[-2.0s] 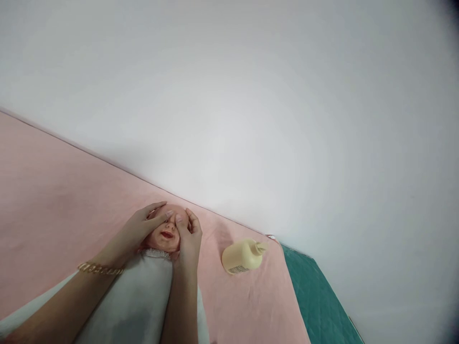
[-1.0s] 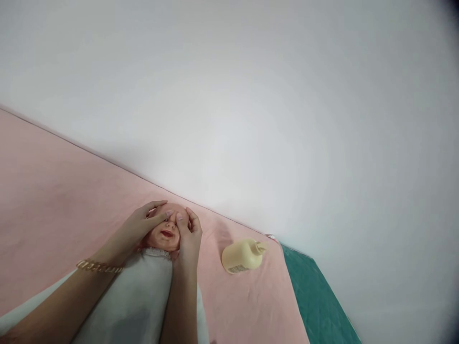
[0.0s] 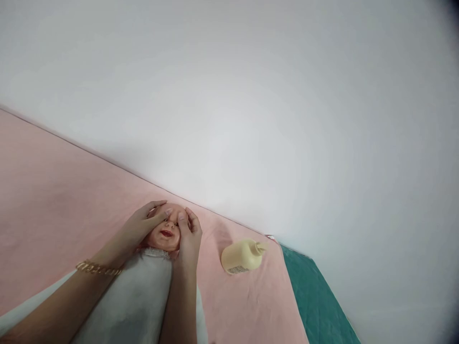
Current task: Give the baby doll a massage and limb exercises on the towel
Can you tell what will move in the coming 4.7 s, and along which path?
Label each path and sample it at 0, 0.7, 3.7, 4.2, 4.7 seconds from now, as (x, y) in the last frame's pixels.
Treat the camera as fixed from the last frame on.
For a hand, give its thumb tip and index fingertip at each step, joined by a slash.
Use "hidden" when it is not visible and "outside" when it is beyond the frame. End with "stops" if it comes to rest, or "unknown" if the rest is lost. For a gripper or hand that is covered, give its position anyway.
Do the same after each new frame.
baby doll in white outfit: (138, 296) (139, 296) (123, 328) (119, 323) (134, 305)

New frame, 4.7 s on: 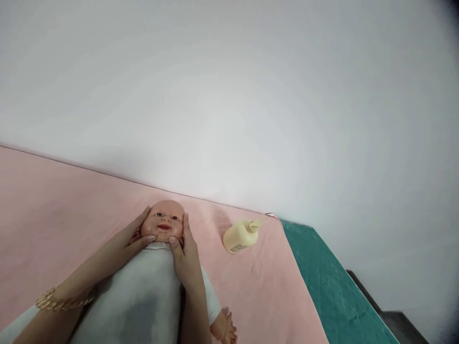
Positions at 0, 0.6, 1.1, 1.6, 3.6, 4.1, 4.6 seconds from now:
right hand: (172, 236)/(186, 213) (162, 240)/(186, 214) (171, 237)/(187, 214) (163, 241)/(186, 214) (172, 233)/(187, 214) (166, 237)/(187, 214) (176, 232)/(187, 215)

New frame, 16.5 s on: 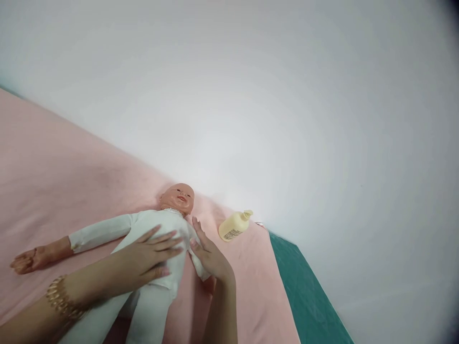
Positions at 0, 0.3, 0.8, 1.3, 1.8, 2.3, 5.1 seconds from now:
right hand: (189, 238)/(193, 217) (149, 333)/(134, 268) (160, 255)/(165, 226) (179, 246)/(186, 224) outside/(107, 274) (172, 241)/(183, 221) (220, 266)/(222, 253)

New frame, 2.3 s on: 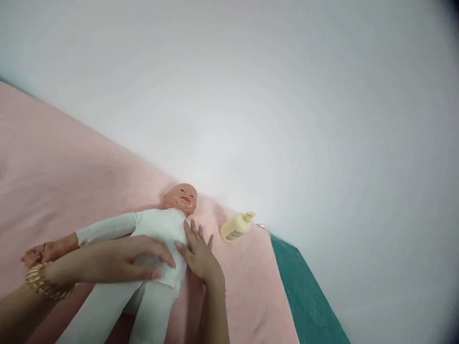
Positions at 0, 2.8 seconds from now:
right hand: (175, 241)/(186, 221) (221, 267)/(224, 254)

